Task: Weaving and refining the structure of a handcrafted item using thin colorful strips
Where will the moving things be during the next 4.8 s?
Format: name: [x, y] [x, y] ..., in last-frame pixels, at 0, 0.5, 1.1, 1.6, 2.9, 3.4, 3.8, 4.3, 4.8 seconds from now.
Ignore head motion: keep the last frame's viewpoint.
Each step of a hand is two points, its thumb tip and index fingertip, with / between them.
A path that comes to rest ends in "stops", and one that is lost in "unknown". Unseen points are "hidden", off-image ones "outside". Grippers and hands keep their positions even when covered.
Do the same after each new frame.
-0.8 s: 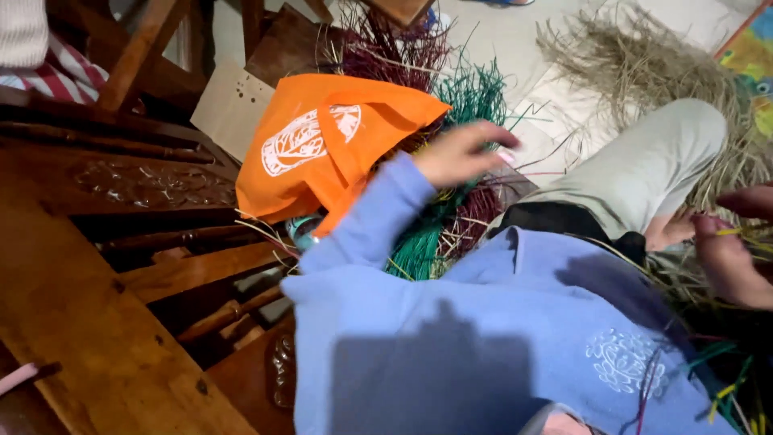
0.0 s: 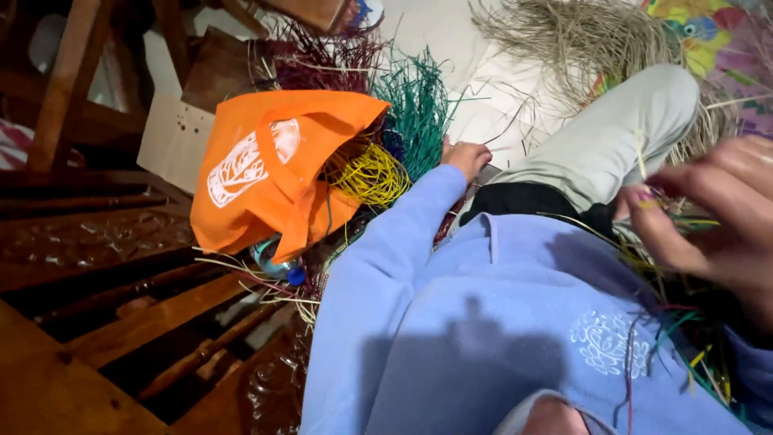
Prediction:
thin yellow strip: [658, 198] [714, 154] [642, 182] [603, 168] [569, 161] [618, 164] [637, 153] [653, 143] outside
bundle of maroon strips: [447, 215] [456, 214] [434, 192] [427, 186] [439, 216] [458, 210] [457, 208] [453, 204] [453, 199]
single thin maroon strip: hidden hidden hidden hidden hidden [477, 162] [478, 161] [470, 160] [539, 153]
left hand: [489, 157]/[486, 159] [450, 210]/[471, 171] [414, 186]/[422, 181] [398, 181]/[403, 174] [437, 200]/[440, 188] [440, 188]/[449, 179] [440, 189]/[441, 185] [431, 188]/[433, 185] [442, 197]/[437, 166]
right hand: [635, 188]/[652, 182] [576, 170]/[582, 157] [531, 193]/[524, 186] [493, 176]/[480, 169] [455, 176]/[449, 174] [500, 152]/[500, 152] [513, 141]/[507, 141] [511, 141]/[500, 139] [604, 136]/[604, 129]

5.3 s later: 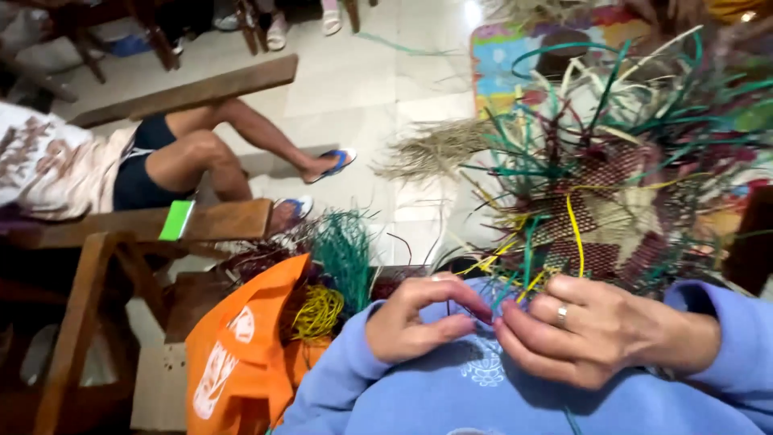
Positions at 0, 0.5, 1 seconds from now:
thin yellow strip: [575, 230] [691, 210] [763, 207]
single thin maroon strip: [483, 317] [589, 317] [668, 281]
left hand: [466, 330]/[478, 316] [554, 317]/[564, 318] [560, 287]/[562, 285]
right hand: [512, 326]/[497, 321] [620, 316]/[609, 318] [763, 287]/outside

